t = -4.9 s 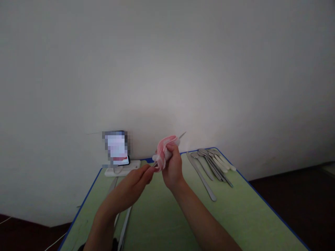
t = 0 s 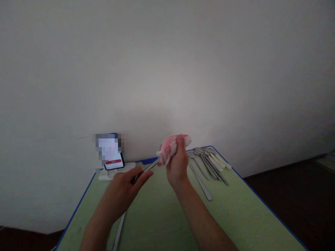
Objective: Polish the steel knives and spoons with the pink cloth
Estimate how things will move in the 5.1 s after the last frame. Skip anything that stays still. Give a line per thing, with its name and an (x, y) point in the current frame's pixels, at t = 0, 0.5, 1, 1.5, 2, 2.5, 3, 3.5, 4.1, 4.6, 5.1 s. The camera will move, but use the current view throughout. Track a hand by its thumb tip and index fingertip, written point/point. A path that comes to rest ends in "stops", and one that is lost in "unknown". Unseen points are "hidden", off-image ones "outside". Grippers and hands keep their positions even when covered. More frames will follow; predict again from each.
pink and white cloth: (170, 148) (158, 151) (165, 149) (166, 146) (153, 151) (150, 154) (180, 142) (158, 144) (169, 137) (174, 137) (152, 147)
steel table knife: (157, 162) (145, 165) (141, 167) (145, 164) (154, 155) (157, 148) (161, 166) (152, 157) (156, 157) (160, 158) (151, 153)
left hand: (151, 171)/(142, 186) (138, 175)/(131, 187) (134, 178)/(129, 182) (137, 173)/(131, 181) (146, 172)/(146, 176) (145, 177)/(144, 186) (141, 194)/(137, 207) (136, 181)/(132, 195) (137, 185)/(132, 196) (137, 193)/(145, 178) (137, 180)/(133, 192)
right hand: (181, 133)/(171, 145) (167, 136)/(159, 150) (177, 136)/(160, 143) (172, 133)/(160, 144) (159, 139)/(147, 148) (155, 141)/(140, 155) (190, 126)/(171, 137) (167, 131)/(159, 142) (171, 130)/(168, 134) (175, 129)/(172, 132) (158, 136)/(154, 141)

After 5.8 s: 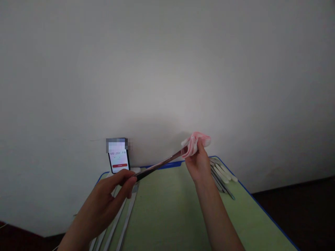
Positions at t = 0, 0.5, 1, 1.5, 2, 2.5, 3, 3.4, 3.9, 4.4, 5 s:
pink and white cloth: (194, 143) (162, 157) (155, 159) (154, 160) (152, 162) (176, 151) (163, 155) (176, 150) (182, 151) (158, 158) (181, 151)
steel table knife: (166, 161) (162, 159) (161, 157) (157, 159) (157, 160) (163, 169) (163, 160) (167, 163) (165, 167) (161, 159) (177, 159)
left hand: (135, 178)/(132, 190) (153, 176)/(149, 186) (148, 172)/(146, 183) (150, 174)/(146, 185) (149, 173)/(148, 184) (153, 185)/(144, 201) (157, 173)/(155, 186) (158, 178)/(152, 194) (153, 181)/(141, 199) (156, 172)/(152, 188) (155, 184)/(157, 171)
right hand: (198, 136)/(194, 138) (167, 147)/(158, 154) (160, 151)/(153, 159) (158, 152)/(152, 162) (155, 154)/(149, 164) (180, 143)/(176, 143) (170, 146)/(162, 154) (179, 142)/(174, 148) (187, 142)/(181, 144) (162, 150)/(156, 162) (185, 142)/(181, 144)

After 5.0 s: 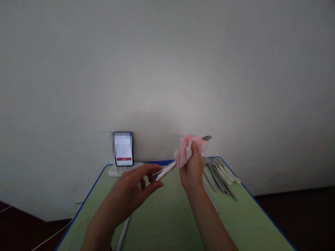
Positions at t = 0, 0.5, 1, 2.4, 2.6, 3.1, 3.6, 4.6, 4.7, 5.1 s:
pink and white cloth: (187, 149) (191, 146) (189, 148) (170, 157) (173, 155) (174, 155) (175, 160) (176, 162) (171, 164) (186, 157)
steel table knife: (183, 158) (171, 158) (165, 160) (173, 159) (173, 160) (174, 162) (174, 163) (170, 167) (171, 164) (169, 168)
left hand: (160, 181)/(163, 168) (150, 171)/(154, 161) (143, 172)/(144, 166) (162, 184)/(149, 196) (160, 183)/(147, 194) (161, 175)/(154, 183) (163, 175)/(157, 185) (160, 175)/(154, 184) (159, 174)/(154, 183) (158, 176)/(151, 185)
right hand: (192, 141)/(187, 142) (197, 138)/(192, 139) (192, 139)/(188, 139) (177, 144)/(169, 148) (180, 143)/(173, 147) (179, 144)/(172, 142) (183, 143)/(181, 149) (184, 144)/(181, 152) (179, 145)/(176, 153) (194, 141)/(192, 148)

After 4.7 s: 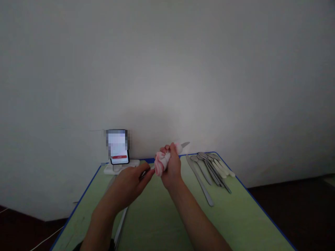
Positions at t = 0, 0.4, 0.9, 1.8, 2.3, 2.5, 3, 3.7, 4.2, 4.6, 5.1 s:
pink and white cloth: (163, 160) (180, 152) (174, 154) (162, 161) (165, 159) (183, 150) (187, 151) (168, 172) (160, 183) stops
steel table knife: (164, 160) (162, 164) (165, 161) (168, 156) (174, 150) (176, 158) (176, 162) (147, 162) (162, 184) (188, 210) (195, 197)
left hand: (152, 170)/(148, 178) (150, 172)/(144, 181) (154, 169)/(147, 180) (161, 176)/(157, 187) (158, 167)/(156, 182) (157, 171)/(151, 189) (160, 177)/(155, 188) (143, 171)/(138, 182) (159, 188)/(157, 197) (188, 209)/(183, 217) (192, 190)/(189, 199)
right hand: (172, 141)/(170, 148) (188, 136)/(185, 143) (182, 138)/(179, 145) (170, 141)/(167, 149) (175, 138)/(171, 146) (192, 133)/(187, 140) (200, 134)/(195, 142) (168, 154)/(168, 157) (175, 175)/(171, 179) (186, 184)/(190, 195) (209, 188)/(204, 187)

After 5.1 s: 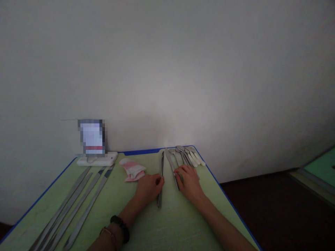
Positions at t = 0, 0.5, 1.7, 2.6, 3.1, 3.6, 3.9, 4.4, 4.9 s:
pink and white cloth: (133, 169) (133, 169) (133, 169) (125, 172) (142, 160) (144, 161) (147, 159) (144, 163) (143, 162)
steel table knife: (161, 180) (162, 174) (159, 174) stops
steel table knife: (93, 200) (93, 200) (93, 200) (101, 202) (117, 189) (123, 193) (124, 186) (125, 183) (127, 186)
left hand: (162, 176)/(159, 184) (163, 175)/(163, 169) (138, 213)/(143, 194) (99, 206)/(111, 192) (108, 203)/(115, 194) (114, 209)/(122, 200) (121, 192)/(126, 185) (123, 187)/(128, 181) (126, 188)/(131, 187)
right hand: (176, 173)/(173, 173) (177, 175)/(171, 172) (153, 188)/(144, 175) (131, 185)/(128, 171) (148, 162)/(147, 163) (147, 162)/(146, 165) (149, 162)/(150, 161) (148, 161)/(146, 161) (143, 160)/(142, 159)

